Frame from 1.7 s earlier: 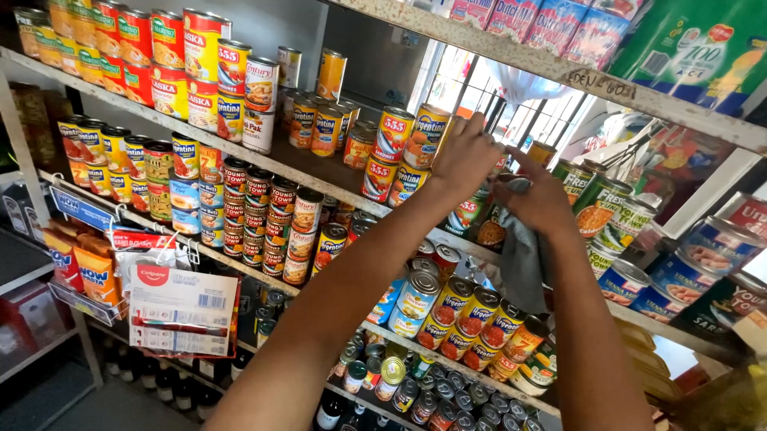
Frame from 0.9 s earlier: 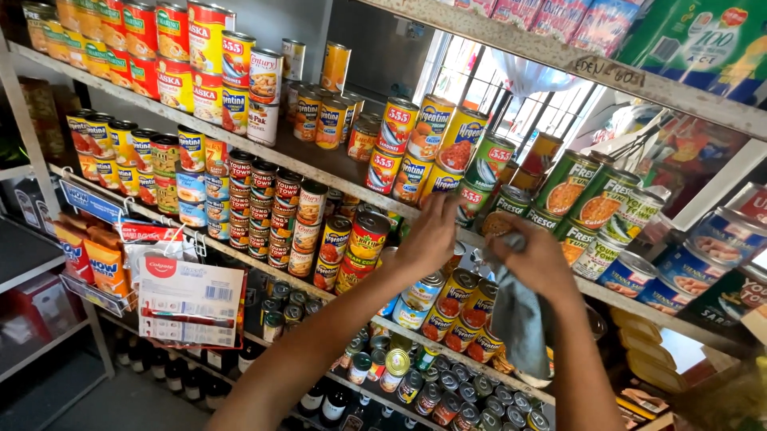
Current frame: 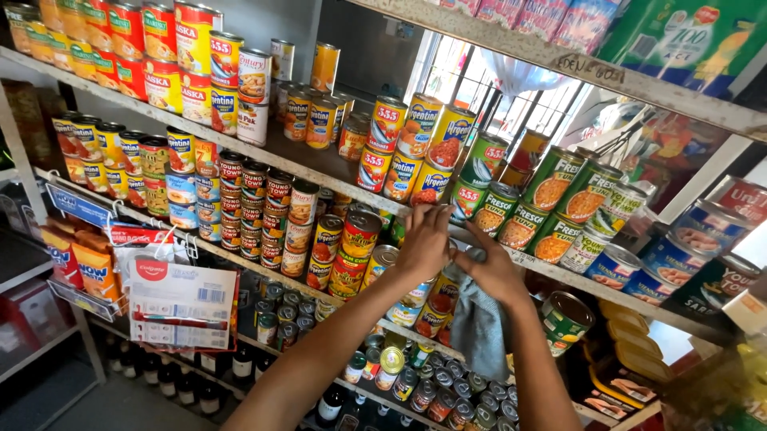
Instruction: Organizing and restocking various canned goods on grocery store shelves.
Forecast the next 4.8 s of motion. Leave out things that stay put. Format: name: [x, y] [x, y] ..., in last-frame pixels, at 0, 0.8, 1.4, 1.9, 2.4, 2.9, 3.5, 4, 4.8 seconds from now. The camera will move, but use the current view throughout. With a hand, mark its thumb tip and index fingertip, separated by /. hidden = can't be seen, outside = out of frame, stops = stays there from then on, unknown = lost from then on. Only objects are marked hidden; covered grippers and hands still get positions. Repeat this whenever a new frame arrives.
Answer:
blue-grey cleaning cloth: [478, 323] [442, 299] [440, 302] [441, 297] [445, 286] [450, 274] [446, 275] [427, 293] [427, 294]
yellow Argentina corned beef can: [429, 188] [433, 187] [436, 186] stops
left hand: [451, 246]/[452, 204] [420, 225]/[417, 185] [421, 230]/[420, 186] [417, 226]/[423, 186] [427, 164]/[442, 126] [430, 191]/[432, 150] [424, 201]/[428, 162] [402, 220]/[387, 181] [406, 219]/[395, 177]
right hand: [453, 255]/[467, 221] [422, 232]/[443, 202] [423, 231]/[446, 201] [427, 230]/[447, 201] [437, 220]/[453, 184] [436, 209]/[463, 164] [434, 206]/[457, 167] [403, 222]/[425, 196] [405, 219]/[423, 195]

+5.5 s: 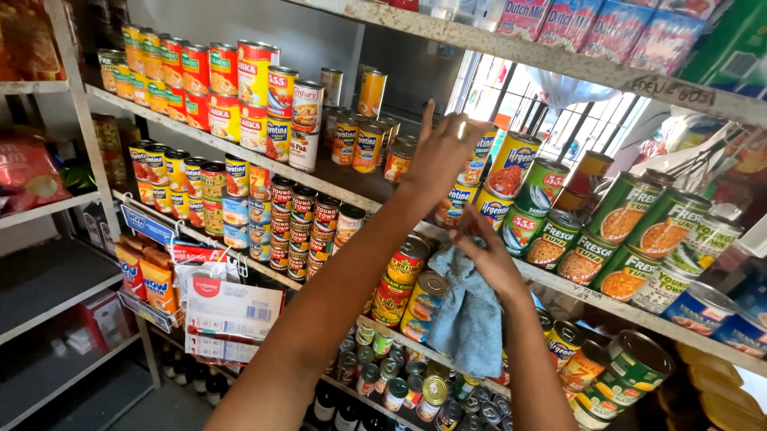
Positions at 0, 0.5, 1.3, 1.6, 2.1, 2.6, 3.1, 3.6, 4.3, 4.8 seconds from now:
left hand: [459, 156]/[489, 123] [482, 156]/[485, 122] [488, 140]/[490, 127] [489, 137]/[484, 129] [493, 137]/[490, 127] [485, 136]/[482, 127] [491, 135]/[482, 128] [452, 216]/[451, 192] [451, 231]/[439, 217] [452, 231]/[438, 218]
right hand: [452, 234]/[468, 204] [449, 237]/[465, 205] [452, 233]/[463, 202] [453, 236]/[464, 208] [451, 241]/[461, 215] [454, 243]/[463, 216] [450, 243]/[459, 217] [452, 254]/[459, 223] [448, 258]/[468, 223] [445, 259]/[467, 225]

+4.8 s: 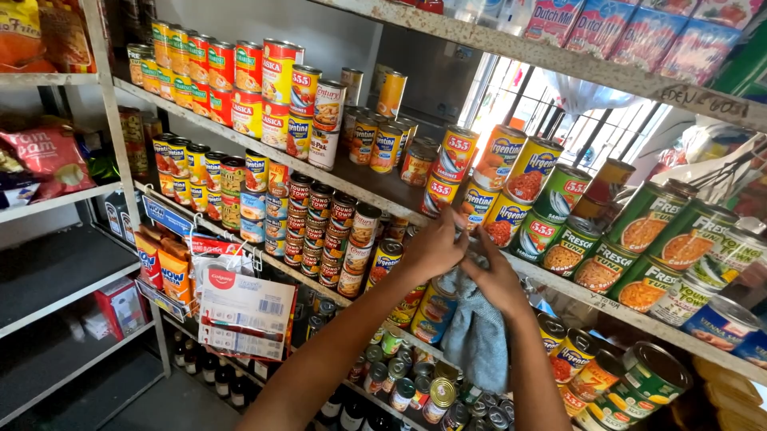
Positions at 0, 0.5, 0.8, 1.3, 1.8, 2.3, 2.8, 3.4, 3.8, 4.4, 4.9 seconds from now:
blue-grey cleaning cloth: [475, 328] [461, 329] [448, 321] [446, 317] [444, 311] [448, 384] outside outside outside outside outside
left hand: [467, 233]/[454, 220] [426, 205]/[418, 192] [436, 213]/[422, 200] [442, 211]/[432, 189] [433, 213]/[431, 192] [455, 342]/[454, 326] outside/[528, 422] outside outside outside outside
right hand: [460, 261]/[482, 227] [438, 252]/[458, 217] [424, 245]/[445, 216] [424, 242]/[446, 211] [440, 242]/[446, 219] [469, 341]/[465, 314] outside outside outside outside outside

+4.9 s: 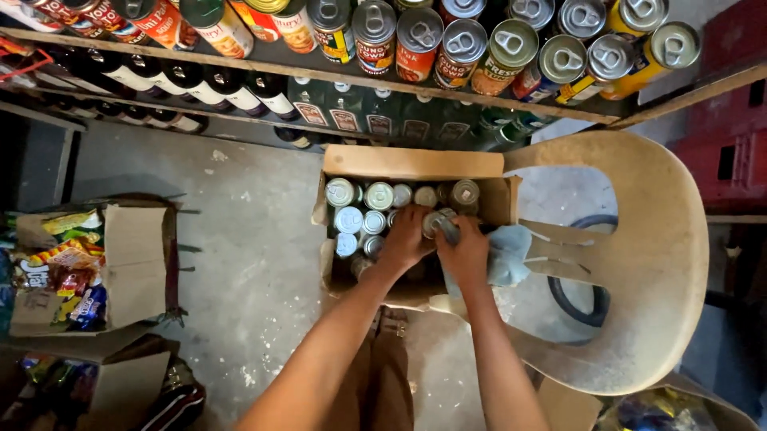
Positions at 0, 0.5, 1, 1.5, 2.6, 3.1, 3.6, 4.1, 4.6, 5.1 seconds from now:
blue-grey cleaning cloth: [503, 255] [465, 269] [495, 399] outside outside outside outside outside outside outside
red and yellow 555 can: [439, 225] [423, 231] [400, 347] outside outside outside outside outside outside outside
left hand: [436, 243]/[430, 208] [430, 226]/[416, 200] [359, 313]/[397, 260] outside/[377, 344] outside outside/[374, 417] outside/[407, 419] outside outside outside
right hand: [439, 231]/[452, 220] [476, 245]/[482, 228] [488, 416]/[475, 395] outside outside outside outside outside outside outside

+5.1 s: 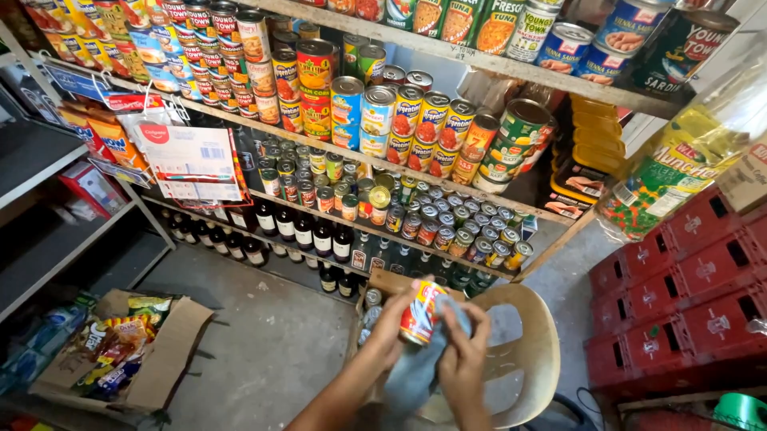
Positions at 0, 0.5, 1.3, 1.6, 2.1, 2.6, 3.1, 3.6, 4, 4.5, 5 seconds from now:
blue-grey cleaning cloth: [417, 365] [413, 365] [441, 329] [454, 312] [441, 322] [437, 327] [436, 321] [440, 348] [440, 340] [433, 361] [478, 333]
red and yellow 555 can: [422, 311] [410, 313] [427, 293] [428, 302] [420, 305] [416, 303] [416, 306] [415, 303] [412, 299] stops
left hand: [414, 285]/[432, 279] [395, 286]/[413, 280] [422, 277]/[429, 262] [417, 280]/[429, 263] [411, 278]/[425, 264] [413, 279]/[425, 273] [412, 277]/[427, 275] [398, 273]/[416, 285] [393, 270]/[411, 282] [386, 271]/[405, 281] [394, 268]/[419, 280]
right hand: [455, 342]/[444, 308] [437, 352]/[421, 322] [443, 334]/[433, 310] [461, 311]/[452, 281] [452, 318]/[440, 290] [449, 321]/[439, 288] [444, 326]/[430, 297] [421, 351]/[410, 321] [429, 357]/[408, 324] [447, 343]/[426, 306] [436, 339]/[418, 298]

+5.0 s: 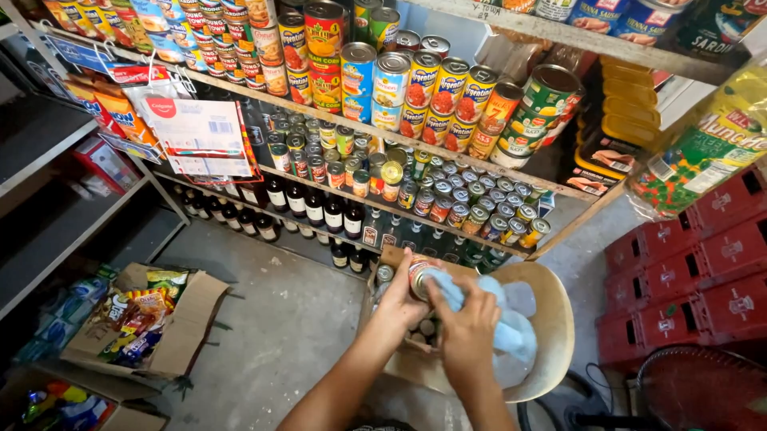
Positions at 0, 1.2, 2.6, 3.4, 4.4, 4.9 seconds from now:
blue-grey cleaning cloth: [491, 317] [470, 305] [473, 309] [480, 317] [435, 347] [446, 352]
red and yellow 555 can: [423, 279] [421, 276] [432, 288] [435, 293] [424, 278] [426, 283]
left hand: [405, 248]/[431, 261] [404, 252]/[428, 261] [447, 296]/[450, 273] [442, 302]/[444, 277] [433, 293]/[435, 266] [442, 301]/[440, 269]
right hand: [447, 322]/[430, 281] [437, 330]/[412, 291] [454, 324]/[434, 286] [460, 324]/[442, 288] [461, 334]/[432, 294] [472, 333]/[445, 289]

